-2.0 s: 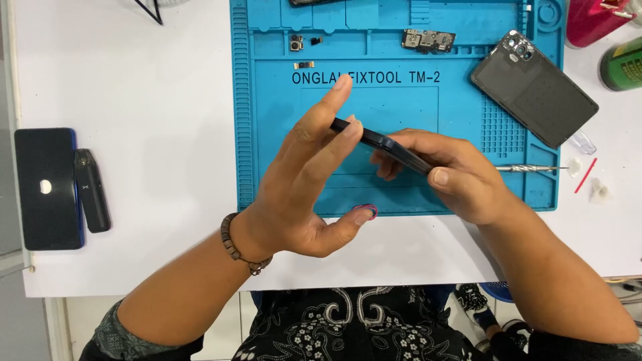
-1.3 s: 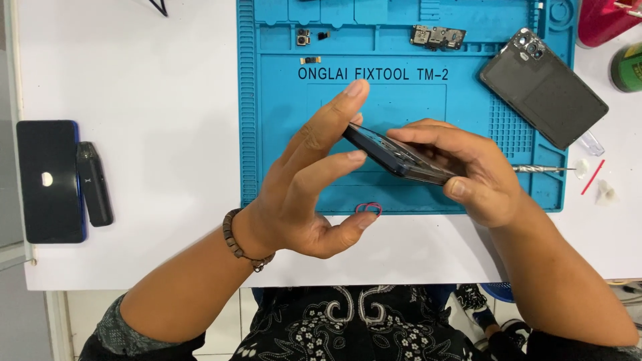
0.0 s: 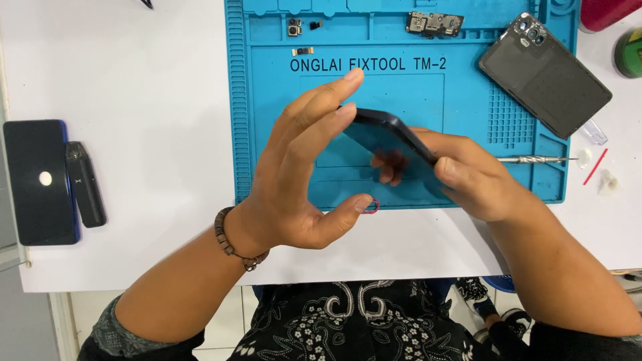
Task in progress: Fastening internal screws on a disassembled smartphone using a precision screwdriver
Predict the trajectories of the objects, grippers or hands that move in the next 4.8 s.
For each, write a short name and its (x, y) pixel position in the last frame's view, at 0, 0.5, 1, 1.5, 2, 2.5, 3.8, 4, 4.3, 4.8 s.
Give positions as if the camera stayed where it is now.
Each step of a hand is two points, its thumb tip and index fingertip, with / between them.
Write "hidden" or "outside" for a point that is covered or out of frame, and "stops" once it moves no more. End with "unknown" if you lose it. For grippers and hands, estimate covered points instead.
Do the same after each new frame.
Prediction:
opened smartphone with exposed battery: (389, 146) (383, 152) (382, 144) (380, 140) (382, 141) (380, 142) (372, 141) stops
silver precision screwdriver: (530, 159) (530, 159) (530, 159) (530, 159) (543, 156) (559, 151) (381, 98) (380, 99) (377, 100) (382, 96)
left hand: (368, 194)/(353, 118) (359, 178)/(368, 120) (352, 178)/(367, 115) (346, 174)/(361, 113) (350, 178)/(363, 113) (340, 174)/(355, 97) (338, 176)/(344, 92) (341, 175)/(345, 92) (346, 169)/(342, 84) (320, 117)/(322, 71)
right hand: (438, 162)/(380, 167) (393, 190)/(395, 114) (378, 176)/(392, 107) (374, 177)/(393, 105) (465, 156)/(467, 111) (552, 147)/(553, 140) (348, 115)/(387, 76) (360, 107)/(384, 87) (374, 113)/(373, 85) (377, 107)/(384, 82)

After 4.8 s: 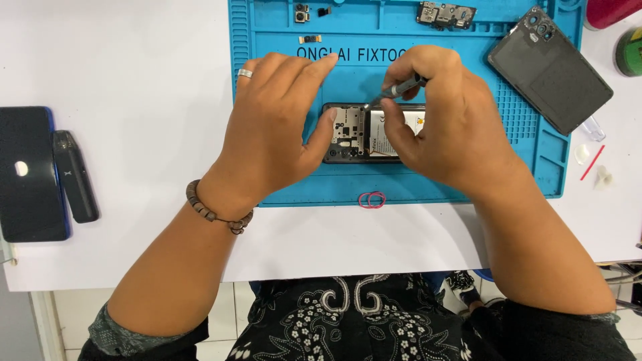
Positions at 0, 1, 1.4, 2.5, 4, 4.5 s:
silver precision screwdriver: (398, 89) (404, 85) (401, 90) (405, 91) (409, 90) (424, 87)
left hand: (330, 110)/(335, 61) (329, 110)/(334, 66) (328, 109)/(335, 69) (301, 85)/(300, 68) (325, 103)/(326, 83) (351, 124)/(350, 101)
right hand: (389, 100)/(399, 74) (362, 102)/(413, 67) (401, 106)/(403, 71) (398, 102)/(401, 82) (397, 97)/(410, 77) (410, 84)/(442, 65)

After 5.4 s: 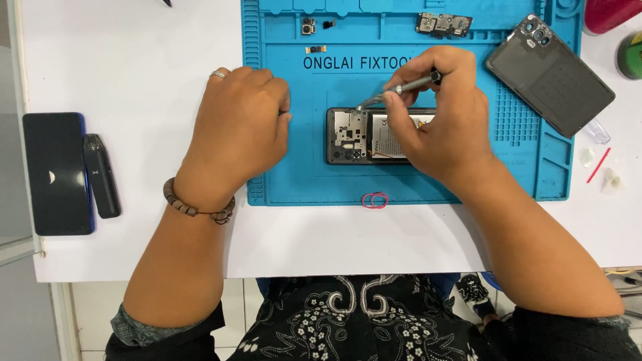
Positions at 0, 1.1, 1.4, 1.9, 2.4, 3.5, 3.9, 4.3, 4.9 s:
silver precision screwdriver: (400, 89) (365, 93) (370, 86) stops
left hand: (278, 113)/(277, 118) (341, 150)/(337, 96) (316, 114)/(318, 92) (289, 113)/(286, 109) (283, 109)/(283, 122) (313, 102)/(316, 93) (323, 113)/(327, 109) stops
right hand: (388, 93)/(410, 72) (358, 96)/(369, 83) (343, 116)/(376, 72) (356, 99)/(366, 78) (368, 100)/(367, 78) (369, 99)/(370, 80) (343, 91)/(378, 75) (357, 99)/(368, 77) (351, 98)/(372, 74)

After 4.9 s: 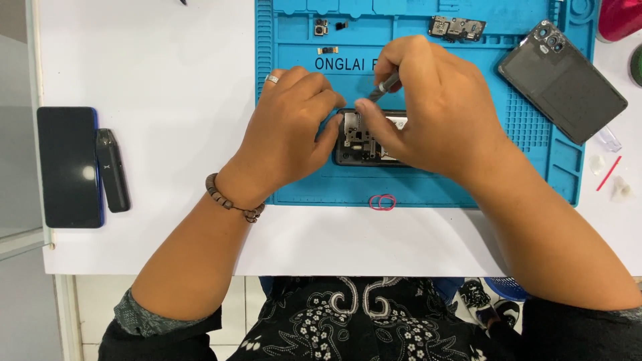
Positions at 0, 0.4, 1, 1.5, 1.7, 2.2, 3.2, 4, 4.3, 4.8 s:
right hand: (363, 99)/(385, 75) (376, 101)/(381, 76) (377, 105)/(379, 79) (383, 101)/(381, 80) (361, 105)/(382, 71) (381, 103)/(377, 81) (374, 102)/(380, 78) (370, 93)/(393, 72) (355, 107)/(389, 73) (379, 100)/(387, 75)

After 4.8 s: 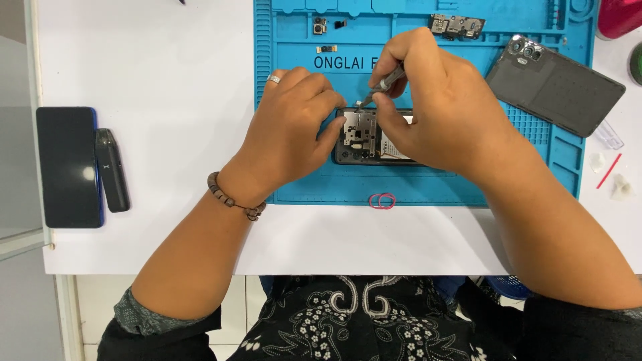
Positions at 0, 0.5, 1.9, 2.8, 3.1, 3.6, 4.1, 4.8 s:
silver precision screwdriver: (385, 83) (405, 63) (370, 92) (363, 96) (373, 98) (417, 118) (476, 116) (471, 125)
left hand: (342, 117)/(340, 109) (326, 96)/(320, 108) (310, 92)/(316, 94) (309, 83)/(305, 73) (311, 86)/(307, 75) (327, 69)/(326, 50) (328, 54)/(328, 52) (340, 51)/(333, 60)
right hand: (378, 99)/(386, 73) (391, 62)/(425, 47) (340, 99)/(376, 79) (366, 107)/(365, 88) (344, 93)/(375, 85) (398, 127)/(421, 111) (471, 115)/(514, 102) (462, 126)/(503, 109)

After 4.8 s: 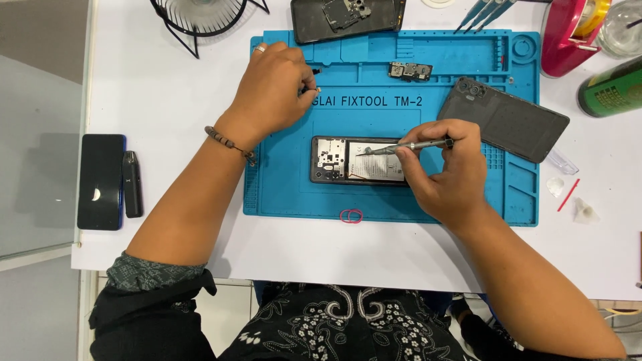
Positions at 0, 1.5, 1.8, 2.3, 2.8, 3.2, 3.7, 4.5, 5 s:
silver precision screwdriver: (407, 147) (401, 153) (399, 152) (399, 154) (399, 154) (398, 155) (398, 156) (390, 147) (344, 140)
small black flex cable: (313, 90) (345, 77) stops
left hand: (315, 89)/(308, 97) (301, 91)/(296, 83) (302, 92)/(298, 92) (301, 90)/(298, 96) (303, 90)/(301, 95) (308, 84)/(305, 92) (338, 73)/(333, 80) (294, 117)/(303, 110) (297, 137)/(294, 131)
right hand: (402, 148)/(429, 135) (393, 158)/(419, 140) (393, 156)/(418, 139) (391, 158)/(418, 140) (391, 159)/(416, 141) (391, 158)/(415, 140) (390, 163)/(416, 143) (386, 147)/(408, 132) (341, 140)/(351, 124)

